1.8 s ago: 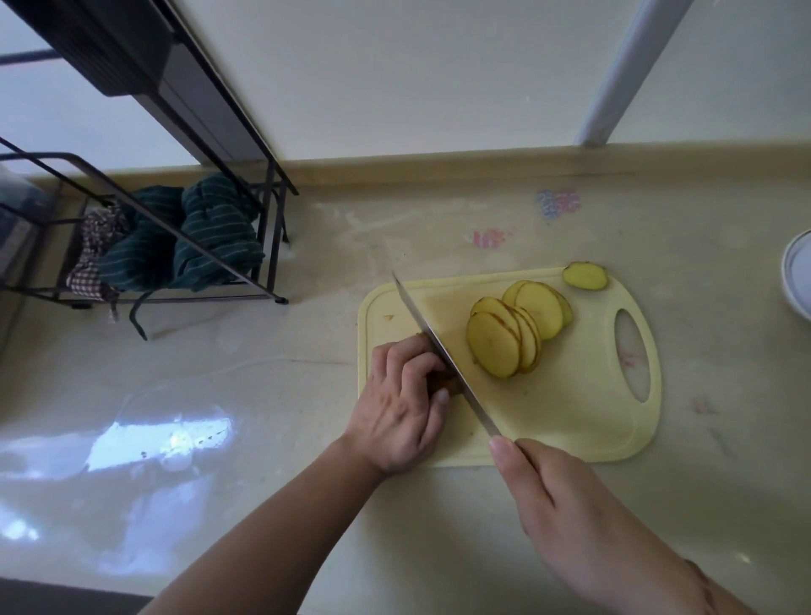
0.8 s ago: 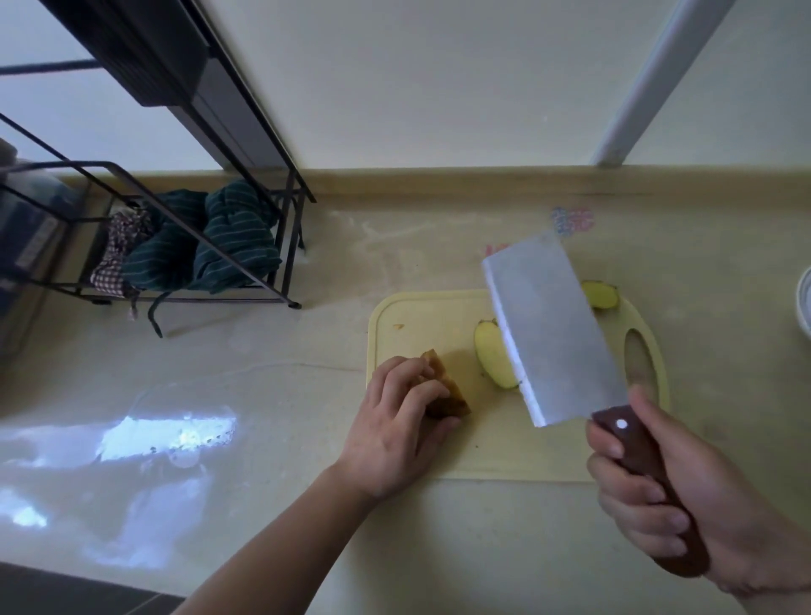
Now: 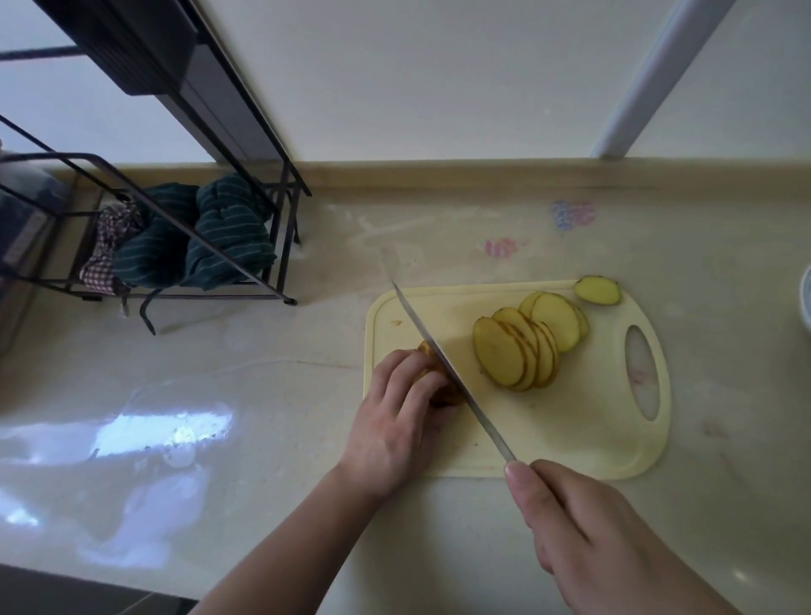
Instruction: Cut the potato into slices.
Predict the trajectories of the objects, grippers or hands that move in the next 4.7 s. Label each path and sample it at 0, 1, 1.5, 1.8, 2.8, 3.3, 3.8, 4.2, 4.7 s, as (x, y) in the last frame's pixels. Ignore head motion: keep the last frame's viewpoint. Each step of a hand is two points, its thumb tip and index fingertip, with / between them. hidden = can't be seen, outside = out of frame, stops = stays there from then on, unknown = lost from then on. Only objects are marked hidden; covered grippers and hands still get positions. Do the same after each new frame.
cleaver with wooden handle: (459, 383) (438, 349) (447, 361) (508, 353) (464, 399) (463, 398) (455, 385) (453, 386) (439, 367)
right hand: (522, 473)/(535, 530) (477, 409)/(497, 468) (491, 413)/(517, 473) (557, 388)/(561, 456) (519, 478)/(512, 511) (532, 490)/(500, 510) (538, 485)/(496, 470) (534, 487)/(496, 470) (486, 439)/(502, 492)

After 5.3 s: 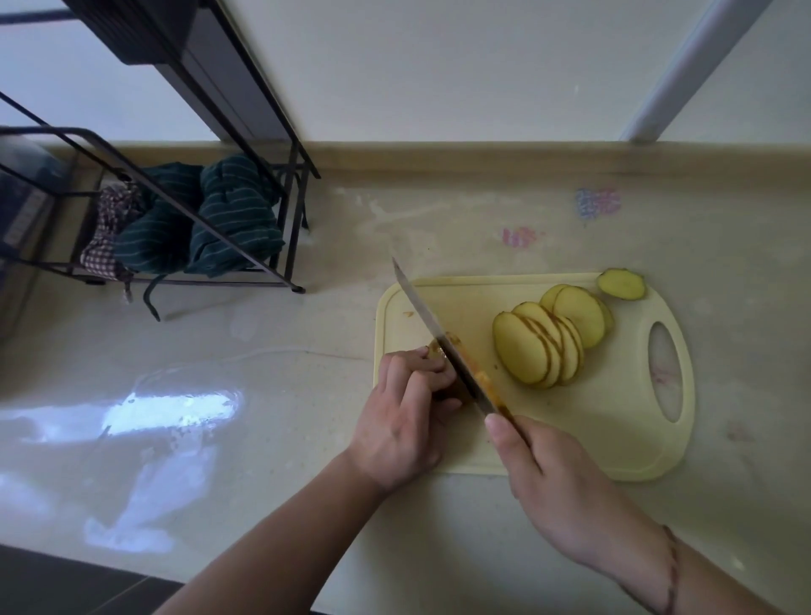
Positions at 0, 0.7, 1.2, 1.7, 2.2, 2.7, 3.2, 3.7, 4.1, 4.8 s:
cleaver with wooden handle: (454, 353) (512, 300) (483, 354) (469, 368) (467, 338) (579, 309) (465, 369) (473, 393) (452, 358) (469, 390)
single potato slice: hidden hidden hidden hidden hidden hidden hidden (467, 376) (459, 364) (489, 409)
left hand: (445, 387)/(445, 372) (456, 395)/(448, 372) (461, 393)/(451, 366) (459, 393)/(450, 366) (458, 395)/(450, 366) (456, 395)/(448, 369) (452, 394)/(449, 370) stops
right hand: (492, 417)/(512, 466) (585, 401)/(577, 461) (553, 446)/(560, 499) (526, 446)/(547, 497) (518, 395)/(532, 452) (634, 351)/(619, 436) (527, 474)/(548, 525) (530, 479)/(537, 517) (499, 429)/(514, 478) (526, 481)/(527, 521)

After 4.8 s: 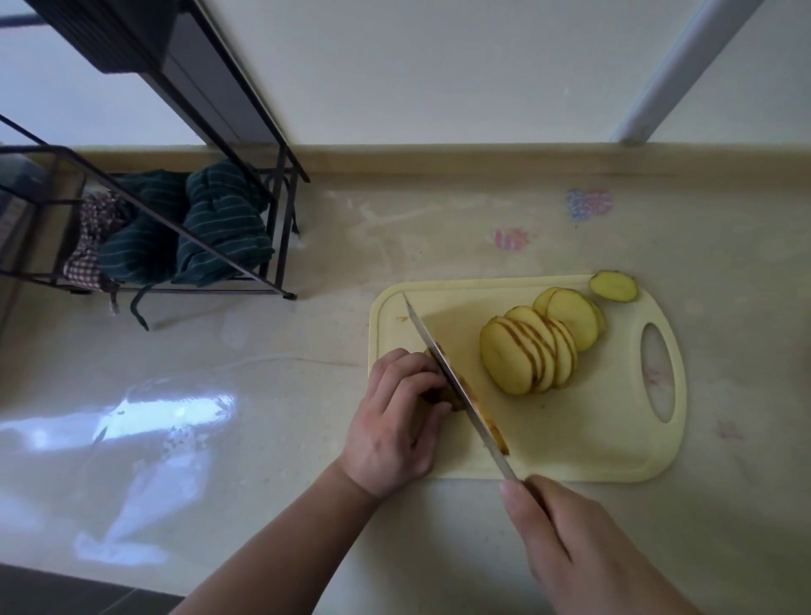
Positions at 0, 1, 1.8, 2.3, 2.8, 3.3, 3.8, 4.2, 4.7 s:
cleaver with wooden handle: (464, 398) (471, 351) (476, 363) (646, 324) (671, 322) (517, 397) (530, 390) (572, 368) (474, 415)
large potato chunk: (441, 384) (441, 390) (435, 422) (429, 450) (429, 450) (429, 450) (429, 450) (429, 450) (408, 452)
single potato slice: (484, 417) (513, 394) (519, 422) (509, 345) (472, 335) stops
left hand: (442, 396)/(439, 374) (450, 411)/(431, 379) (501, 420)/(500, 414) (497, 319)/(489, 315) (461, 293)/(460, 274) (467, 379)/(466, 363) (384, 298)/(387, 273) (358, 332)/(372, 313) (401, 441)/(397, 391)
right hand: (521, 491)/(523, 528) (536, 440)/(564, 484) (549, 497)/(558, 471) (737, 446)/(707, 452) (764, 474)/(732, 491) (572, 495)/(619, 494) (595, 495)/(648, 504) (651, 495)/(671, 518) (538, 505)/(565, 522)

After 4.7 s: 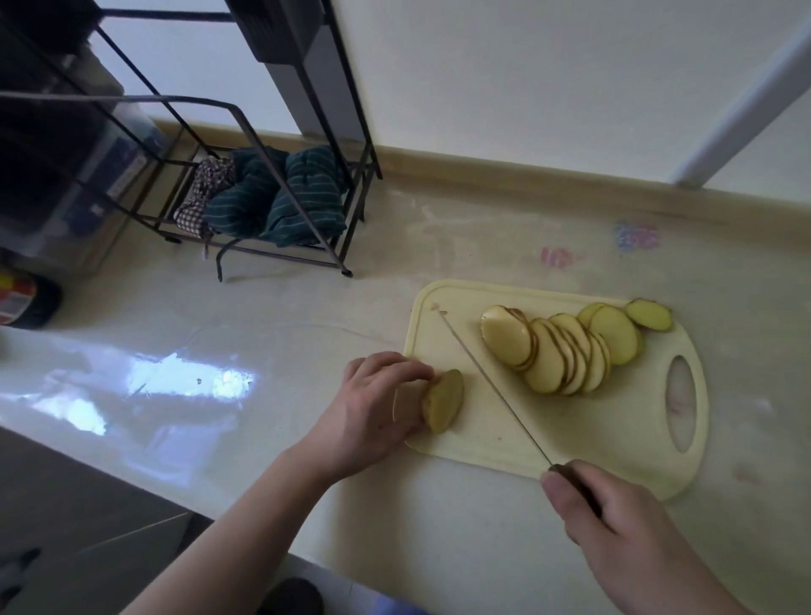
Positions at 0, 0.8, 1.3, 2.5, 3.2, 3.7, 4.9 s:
cleaver with wooden handle: (499, 396) (487, 387) (490, 371) (491, 385) (467, 357) (465, 366) (496, 341)
large potato chunk: (441, 401) (455, 358) (461, 352) (477, 345) (460, 343) (451, 343) (453, 351)
left hand: (424, 417)/(429, 370) (431, 343)/(436, 339) (452, 365)/(452, 354) (452, 362)/(457, 357) (446, 357)/(447, 365) (442, 365)/(445, 361) (452, 367)/(450, 359)
right hand: (547, 474)/(568, 511) (526, 466)/(528, 513) (543, 468)/(533, 504) (562, 482)/(511, 470) (514, 444)/(504, 482) (504, 439)/(492, 488) (543, 414)/(546, 481)

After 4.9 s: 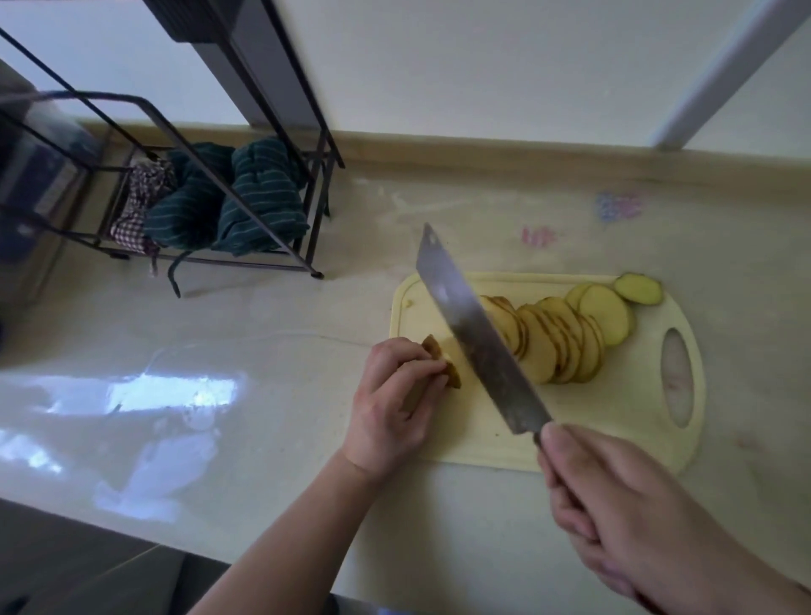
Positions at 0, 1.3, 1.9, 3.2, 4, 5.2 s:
cleaver with wooden handle: (485, 342) (448, 360) (449, 375) (624, 319) outside (759, 374)
large potato chunk: (440, 363) (435, 363) (434, 363) (479, 349) hidden (408, 308)
stack of potato slices: (553, 337) (553, 337) (553, 337) (531, 338) (558, 323) (542, 319)
small potato end piece: (639, 288) (639, 288) (639, 288) (639, 288) (639, 288) (592, 399)
left hand: (441, 367)/(437, 358) (426, 363)/(428, 372) (422, 364)/(426, 371) (493, 378)/(485, 332) (550, 360)/(544, 284) (608, 399)/(608, 394)
right hand: (546, 422)/(553, 490) (506, 442)/(511, 486) (509, 465)/(510, 503) (695, 384)/(672, 454) outside (798, 474)/(776, 534)

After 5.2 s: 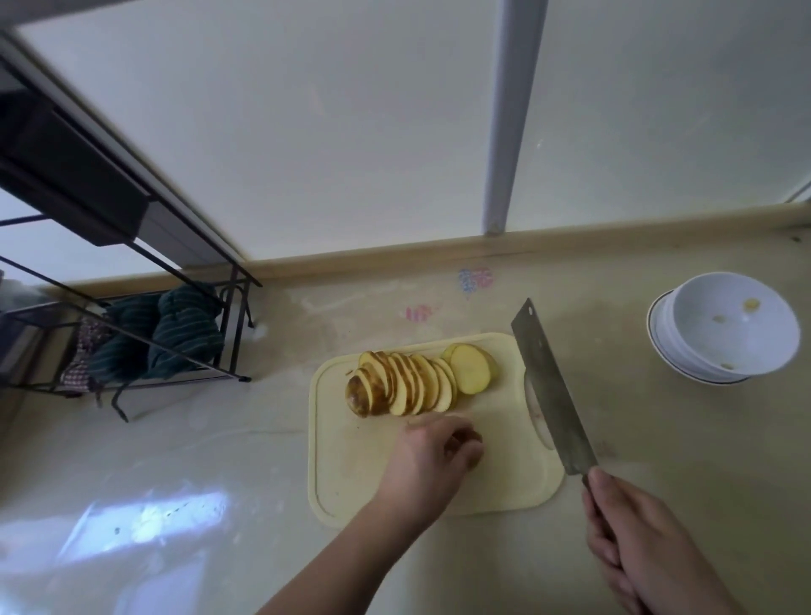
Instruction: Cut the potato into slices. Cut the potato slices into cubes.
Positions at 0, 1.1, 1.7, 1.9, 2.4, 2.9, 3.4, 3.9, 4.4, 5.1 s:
cleaver with wooden handle: (556, 394) (433, 397) (487, 421) (492, 422) (480, 432) (470, 413) (481, 419) (481, 446) (479, 416) (469, 432)
stack of potato slices: (416, 382) (378, 383) (362, 382) stops
small potato end piece: (459, 440) (447, 456) (461, 443) (470, 425) (467, 424) (469, 424) (467, 426) stops
left hand: (475, 437)/(478, 433) (390, 415)/(379, 350) (462, 459)/(464, 441) (472, 436)/(470, 417) (464, 438)/(471, 430) (467, 436)/(472, 425) (461, 437)/(461, 427) stops
right hand: (589, 468)/(594, 522) (452, 435)/(462, 480) (525, 492)/(541, 540) (525, 496)/(541, 547) (521, 507)/(545, 559) (503, 483)/(518, 526) (519, 492)/(536, 541) (522, 539)/(508, 560) (515, 485)/(527, 531) (513, 513)/(522, 557)

